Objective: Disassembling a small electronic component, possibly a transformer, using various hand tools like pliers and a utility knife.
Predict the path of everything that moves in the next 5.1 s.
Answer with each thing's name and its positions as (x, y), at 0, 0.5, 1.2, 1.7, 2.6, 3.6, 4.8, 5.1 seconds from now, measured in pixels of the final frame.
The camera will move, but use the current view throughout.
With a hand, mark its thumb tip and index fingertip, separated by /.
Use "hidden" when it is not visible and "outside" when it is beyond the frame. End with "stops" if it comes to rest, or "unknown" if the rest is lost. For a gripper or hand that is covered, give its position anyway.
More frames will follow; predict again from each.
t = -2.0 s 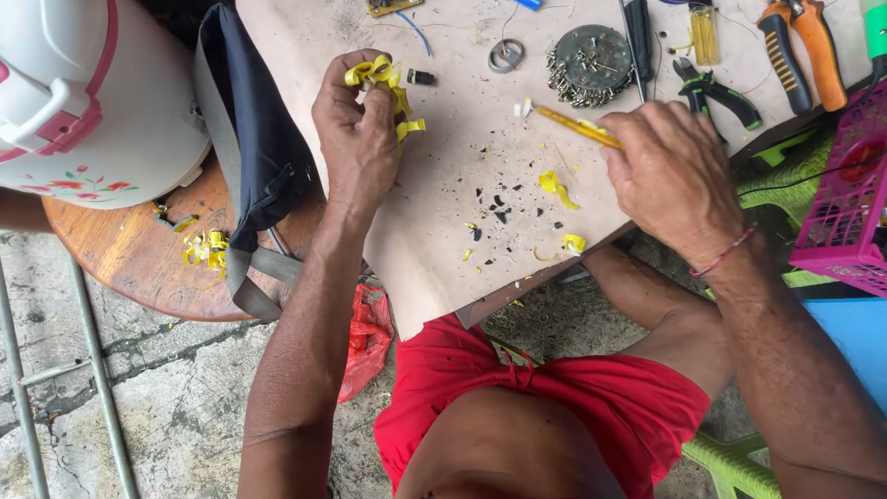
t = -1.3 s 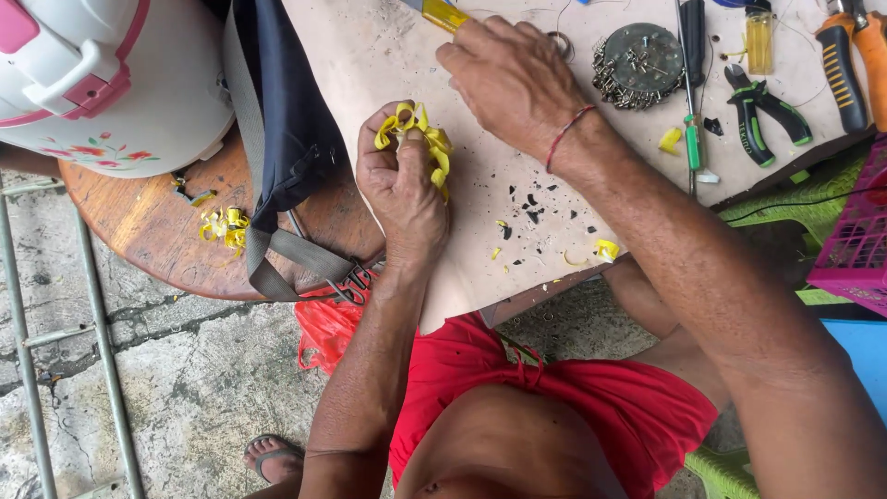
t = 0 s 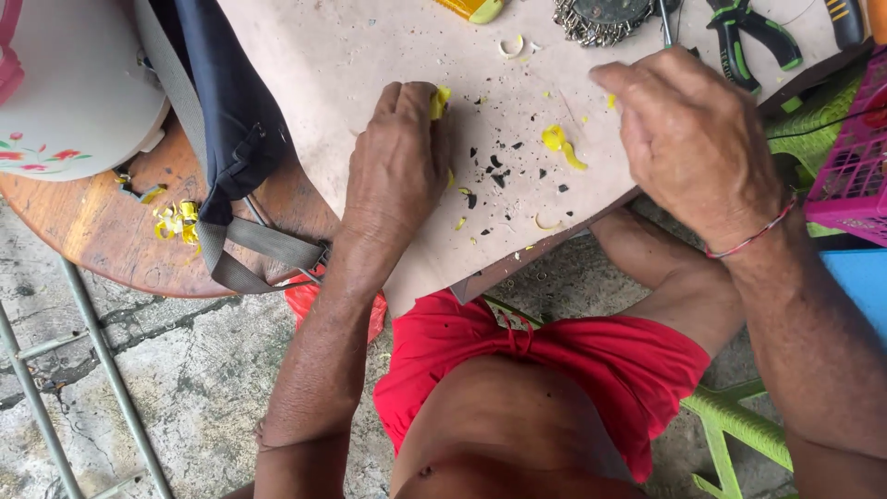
bunch of curled yellow tape strips: (435, 105) (149, 149) (140, 188) (152, 194) (188, 196) stops
small black transformer core piece: (318, 94) (252, 161) (214, 168) (191, 173) stops
small clump of yellow and white tape scraps: (560, 143) (540, 143) hidden hidden (547, 64) (486, 172) (549, 161) (544, 149)
left hand: (438, 119)/(430, 115) (199, 115)/(211, 114) (172, 168)/(146, 162) (161, 189)/(157, 169) (124, 188)/(137, 171) (93, 184)/(99, 161) (572, 186)/(522, 91) (526, 168)/(501, 88)
right hand: (632, 95)/(596, 72) (556, 146)/(533, 128) (483, 186)/(464, 172) (505, 200)/(482, 190) (547, 70)/(540, 50) (506, 185)/(511, 179) (603, 100)/(555, 58) (580, 133)/(517, 90)

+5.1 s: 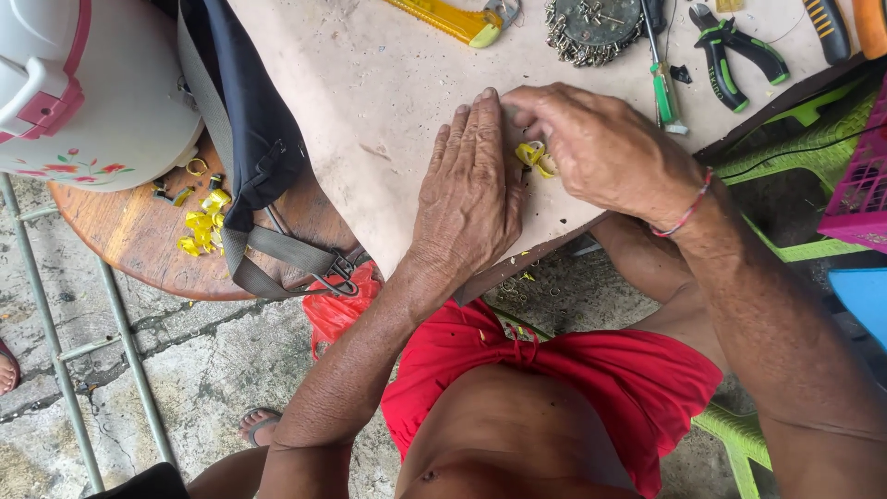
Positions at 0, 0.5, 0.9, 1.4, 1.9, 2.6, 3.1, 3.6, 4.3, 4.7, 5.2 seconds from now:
small clump of yellow and white tape scraps: (534, 158) (554, 187) (515, 216) (528, 205) (487, 177) (180, 211) (205, 224) stops
pinch of black ferrite fragments: (480, 188) (480, 188) (480, 188) (480, 188) (480, 188) (480, 188) (472, 222) (504, 194) hidden hidden hidden
left hand: (518, 177)/(491, 103) (539, 202)/(562, 174) (517, 237)/(534, 200) (507, 195)/(515, 193) (470, 173)/(492, 169) (181, 216)/(185, 210) (158, 235)/(164, 190) (210, 220)/(244, 209) (525, 221)/(527, 195) (504, 212)/(514, 217) (428, 177)/(441, 176)
right hand: (565, 143)/(503, 104) (597, 113)/(584, 80) (587, 120)/(578, 89) (581, 125)/(573, 93) (527, 170)/(517, 157) (551, 147)/(546, 134) (483, 203)/(461, 196) (539, 146)/(486, 134) (590, 172)/(548, 146) (625, 196)/(594, 172) (642, 217)/(628, 201)

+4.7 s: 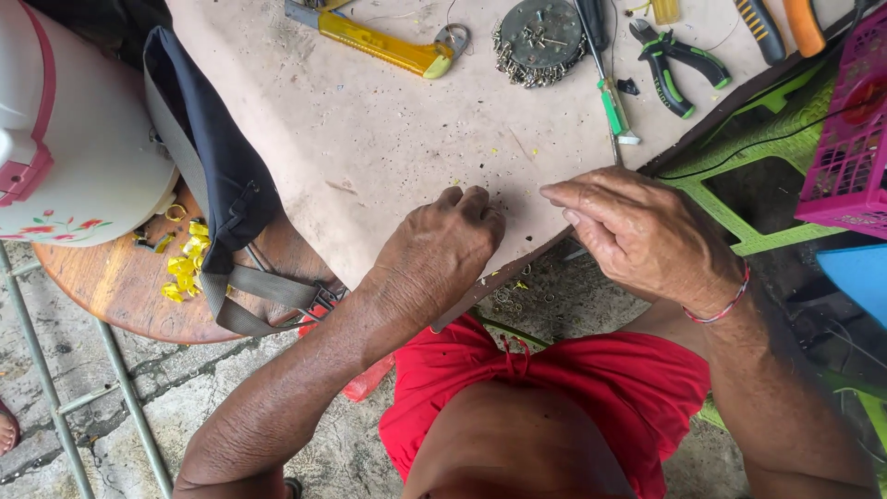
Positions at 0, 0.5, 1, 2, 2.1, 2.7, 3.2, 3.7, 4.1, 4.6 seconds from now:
left hand: (470, 234)/(481, 238) (389, 210)/(400, 208) (156, 267)/(181, 275) (166, 239)/(168, 231) (271, 252)/(272, 228) (528, 314)/(490, 208) (493, 273)/(454, 190) (502, 265)/(470, 196) (470, 241)/(459, 204) (401, 260)/(408, 252)
right hand: (582, 212)/(549, 192) (599, 232)/(584, 216) (578, 230)/(562, 210) (500, 163)/(462, 163) (498, 166)/(456, 160) (516, 215)/(508, 210) (517, 238)/(490, 221) (512, 205)/(501, 207) (483, 203)/(471, 203) (439, 257)/(423, 220)

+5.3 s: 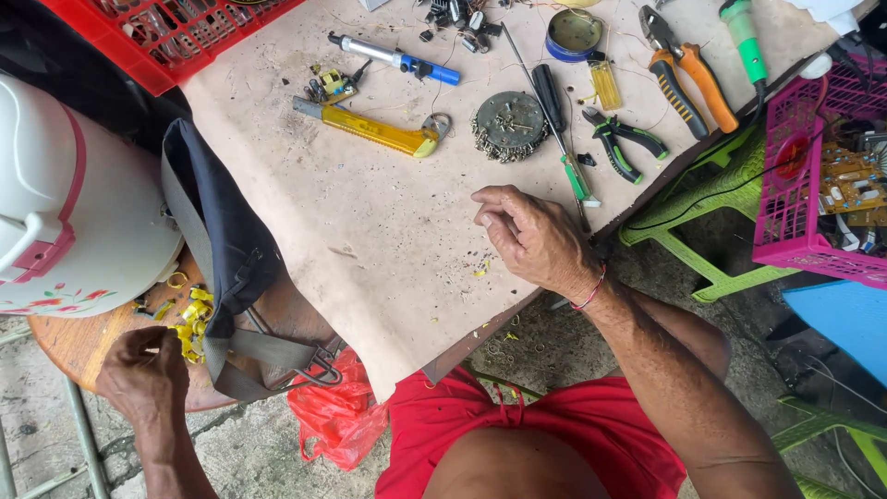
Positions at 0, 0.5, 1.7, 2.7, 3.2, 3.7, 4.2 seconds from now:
small circuit board with transformer and wires: (333, 85) (333, 85) (333, 85) (333, 85) (329, 94) (340, 98) (293, 83)
left hand: (164, 332)/(168, 326) (168, 304)/(156, 334) (300, 119)/(287, 96) (326, 99)/(300, 74) (313, 111)/(307, 97) (354, 104)/(324, 103) (292, 98)/(275, 73)
right hand: (490, 218)/(479, 196) (493, 217)/(482, 199) (504, 219)/(487, 214) stops

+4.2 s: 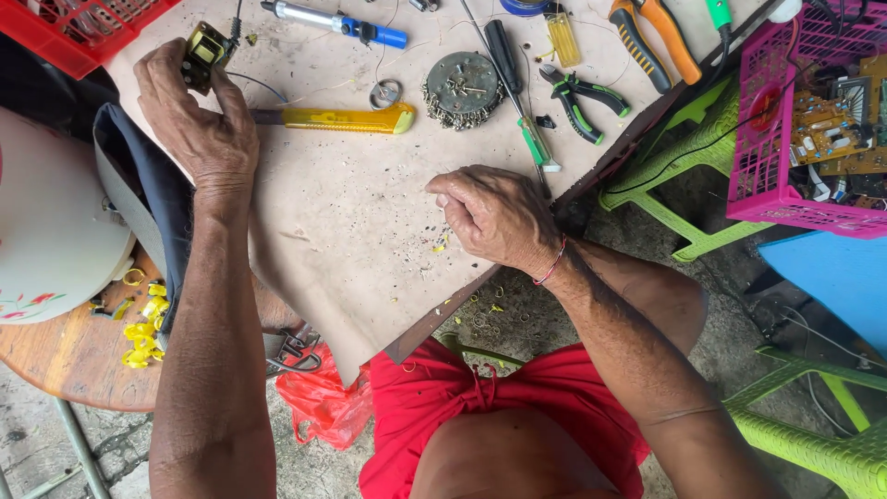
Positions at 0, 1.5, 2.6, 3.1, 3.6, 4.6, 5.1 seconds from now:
yellow utility knife: (330, 119) (466, 251) (441, 278) (449, 279) (443, 282) (457, 285) (458, 291)
small circuit board with transformer and wires: (204, 54) (309, 238) (331, 264) (327, 264) (350, 268) (379, 268) (375, 277)
left hand: (212, 72)/(186, 44) (332, 251)/(306, 226) (353, 268)/(326, 261) (358, 265)/(323, 264) (379, 273)/(344, 267) (389, 271)/(377, 256) (389, 286)/(374, 271)
right hand: (450, 198)/(431, 191) (484, 277)/(481, 250) (461, 295)/(448, 264) (469, 299)/(456, 264) (462, 299)/(447, 262) (489, 303)/(470, 272) (484, 307)/(469, 278)

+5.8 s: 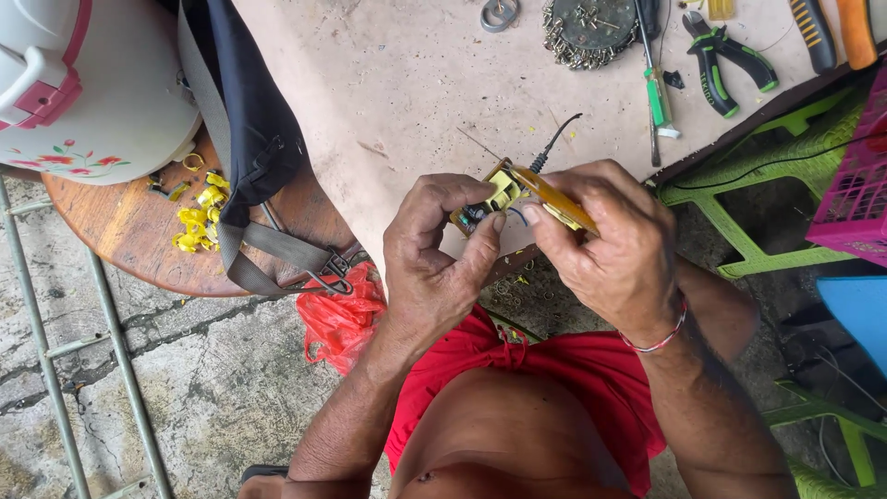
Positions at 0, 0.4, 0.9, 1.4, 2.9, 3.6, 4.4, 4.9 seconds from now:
yellow utility knife: (546, 195) (517, 186) (528, 197) (585, 208) (527, 250) (576, 366) (572, 126) (506, 87)
small circuit board with transformer and wires: (492, 200) (499, 205) (509, 201) (540, 215) (520, 208) (518, 252) (466, 178) (452, 148)
left hand: (495, 213)/(487, 194) (504, 218)/(507, 194) (503, 220)/(512, 196) (544, 234)/(546, 191) (532, 219)/(518, 162) (516, 226)/(559, 233) (466, 212)/(495, 136) (456, 166)/(468, 111)
right hand: (533, 198)/(544, 180) (549, 200)/(535, 176) (542, 199)/(536, 183) (561, 196)/(561, 203) (581, 223)/(551, 217) (557, 296)/(566, 298) (558, 162)/(555, 151) (527, 120)/(538, 64)

